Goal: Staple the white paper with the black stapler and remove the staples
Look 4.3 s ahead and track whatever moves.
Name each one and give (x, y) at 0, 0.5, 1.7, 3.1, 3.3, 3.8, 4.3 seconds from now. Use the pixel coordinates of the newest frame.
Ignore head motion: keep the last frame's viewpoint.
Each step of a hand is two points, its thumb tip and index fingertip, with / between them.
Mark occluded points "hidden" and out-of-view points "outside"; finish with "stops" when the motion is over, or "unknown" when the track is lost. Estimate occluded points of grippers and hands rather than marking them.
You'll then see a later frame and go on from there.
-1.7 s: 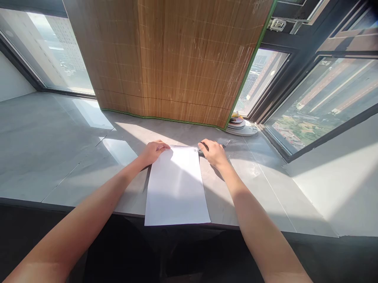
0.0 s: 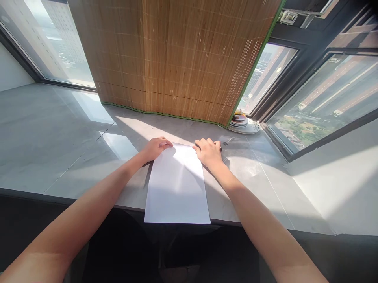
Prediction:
white paper sheets: (177, 182) (177, 181) (184, 175) (224, 178) stops
black stapler: (207, 146) (210, 146) (188, 154) (225, 161) stops
left hand: (171, 144)/(172, 148) (170, 145)/(173, 148) (157, 128)/(155, 136) (155, 127)/(147, 139) (158, 133)/(145, 141) (162, 136)/(147, 143) (162, 137)/(147, 144)
right hand: (194, 146)/(195, 148) (208, 147)/(202, 141) (188, 158)/(185, 154) (245, 139)/(248, 147) (234, 144)/(239, 152) (231, 146)/(235, 153) (229, 145)/(227, 144)

